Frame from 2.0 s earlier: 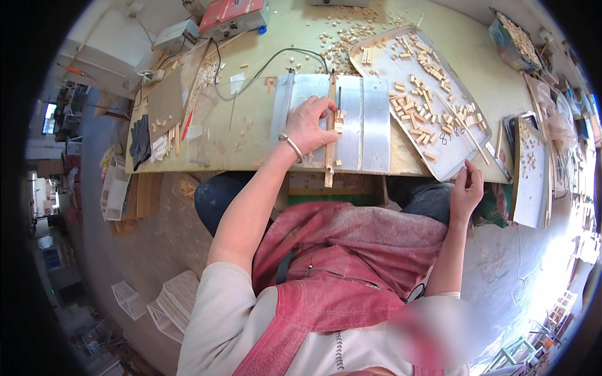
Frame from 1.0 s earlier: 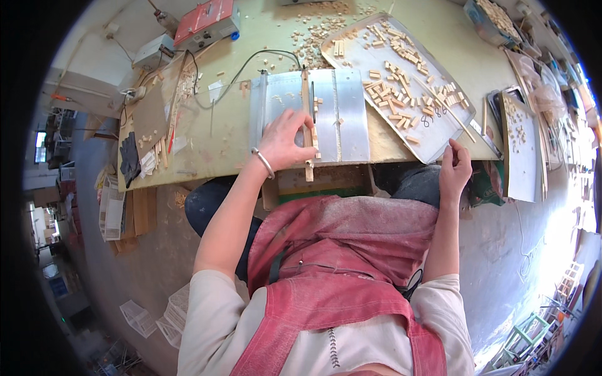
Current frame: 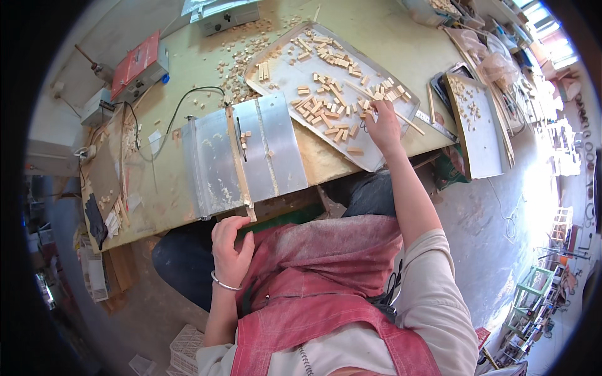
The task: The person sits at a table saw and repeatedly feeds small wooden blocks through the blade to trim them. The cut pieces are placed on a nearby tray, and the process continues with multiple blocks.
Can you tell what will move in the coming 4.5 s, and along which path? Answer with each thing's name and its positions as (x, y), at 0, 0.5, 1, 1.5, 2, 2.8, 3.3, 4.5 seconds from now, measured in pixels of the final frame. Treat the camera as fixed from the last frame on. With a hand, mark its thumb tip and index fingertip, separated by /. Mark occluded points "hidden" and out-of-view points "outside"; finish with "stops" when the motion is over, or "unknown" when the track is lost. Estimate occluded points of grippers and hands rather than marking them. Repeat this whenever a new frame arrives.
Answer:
row of small wooden blocks: hidden hidden hidden hidden hidden (367, 108) (261, 180) (258, 182)
right hand: (367, 115)/(371, 107) (364, 109)/(371, 110) (361, 111)/(365, 113) (363, 111)/(371, 110) (350, 111)/(369, 102) (354, 115)/(372, 103) (267, 192)/(261, 170) (271, 189)/(266, 179)

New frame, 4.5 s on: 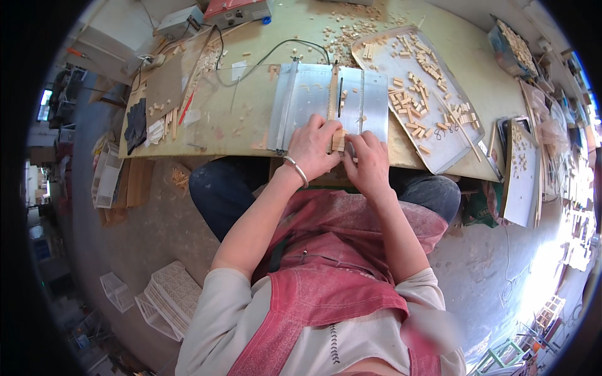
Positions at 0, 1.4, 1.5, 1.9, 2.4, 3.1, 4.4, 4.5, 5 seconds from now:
row of small wooden blocks: (339, 141) (337, 140) (338, 140) (338, 135) (338, 123) (340, 112) (337, 135) (340, 132) (336, 130)
left hand: (338, 152)/(337, 128) (334, 153)/(336, 128) (336, 153)/(337, 128) (332, 149)/(331, 124) (331, 135)/(330, 114) (332, 124)/(331, 103) (330, 147)/(329, 127) (328, 149)/(328, 132) (330, 145)/(330, 121)
right hand: (349, 152)/(348, 141) (347, 155)/(348, 137) (348, 153)/(349, 133) (348, 149)/(346, 128) (348, 136)/(346, 116) (348, 124)/(346, 106) (350, 130)/(352, 110) (346, 141)/(348, 121) (342, 144)/(343, 124)

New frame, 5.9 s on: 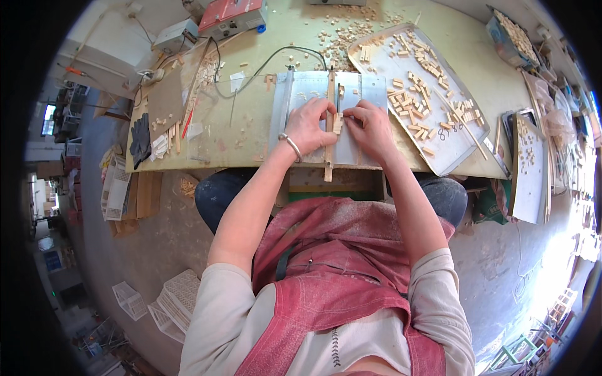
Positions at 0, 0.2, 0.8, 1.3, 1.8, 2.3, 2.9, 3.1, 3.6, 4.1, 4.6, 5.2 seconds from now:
row of small wooden blocks: (337, 123) (338, 119) (338, 112) (338, 108) (337, 107) (335, 125) (335, 136) stops
left hand: (331, 134)/(329, 114) (331, 131)/(330, 110) (331, 124)/(330, 104) (332, 121)/(330, 100) (333, 120)/(330, 99) (331, 137)/(328, 116) (331, 148)/(329, 128) stops
right hand: (347, 120)/(345, 117) (346, 117)/(345, 114) (350, 109)/(349, 108) (347, 107)/(345, 103) (352, 106)/(347, 103) (354, 103)/(353, 101) (363, 127)/(362, 125) (376, 137)/(376, 136) (358, 134)/(351, 130) (355, 132)/(354, 125) (358, 149)/(360, 144) (352, 146)/(354, 143)

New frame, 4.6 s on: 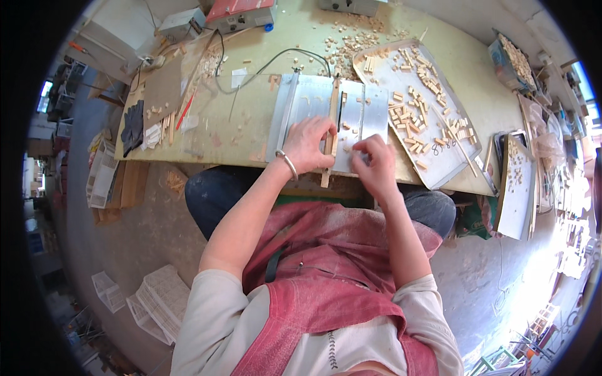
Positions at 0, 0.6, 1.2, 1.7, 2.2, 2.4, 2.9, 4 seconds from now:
left hand: (329, 156)/(329, 135) (328, 157)/(328, 135) (327, 157)/(328, 137) (326, 158)/(325, 137) (321, 161)/(322, 138) (321, 161)/(323, 138) (336, 174)/(347, 150) (317, 211)/(318, 208)
right hand: (354, 157)/(356, 153) (349, 154)/(351, 151) (399, 167)/(400, 166) (432, 163)/(432, 162) (437, 161)/(435, 161) (438, 162)/(436, 161) (437, 161)/(435, 161) (463, 160)/(462, 156)

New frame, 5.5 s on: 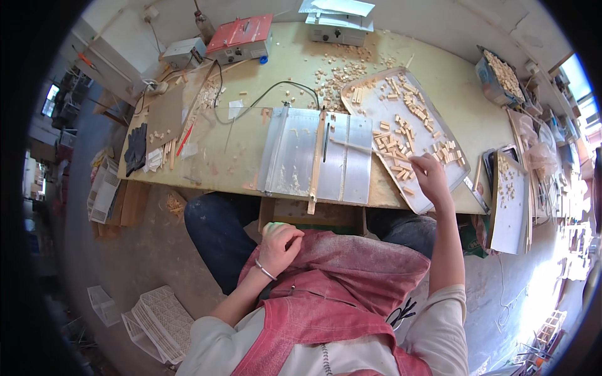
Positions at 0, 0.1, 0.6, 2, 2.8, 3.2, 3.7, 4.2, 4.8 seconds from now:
long thin wooden stick: (372, 150) (370, 146) (461, 166) (461, 189) stops
right hand: (414, 165)/(411, 163) (411, 160)/(409, 158) (462, 180)/(462, 176) (426, 173)/(428, 171) (432, 165)/(435, 162) (429, 167)/(431, 166) (429, 160)/(431, 159) (428, 159)/(429, 159) (418, 161)/(420, 159)

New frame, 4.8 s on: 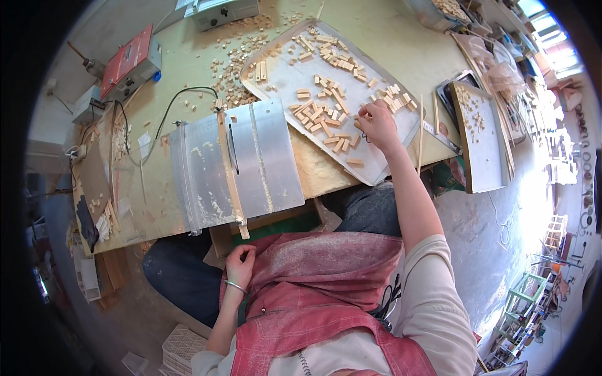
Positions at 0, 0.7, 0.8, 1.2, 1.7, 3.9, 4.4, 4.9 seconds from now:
left hand: (252, 251)/(253, 249) (253, 250)/(255, 248) (253, 250)/(254, 248) (253, 249)/(254, 248) (253, 250)/(255, 248) (252, 199)/(243, 175) (256, 199)/(244, 174) (246, 192)/(239, 171)
right hand: (359, 120)/(361, 117) (380, 121)/(383, 120) (379, 119)/(381, 119) (384, 117)/(382, 113) (372, 121)/(374, 108) (267, 217)/(262, 197) (265, 196)/(257, 175) (260, 189)/(253, 169)

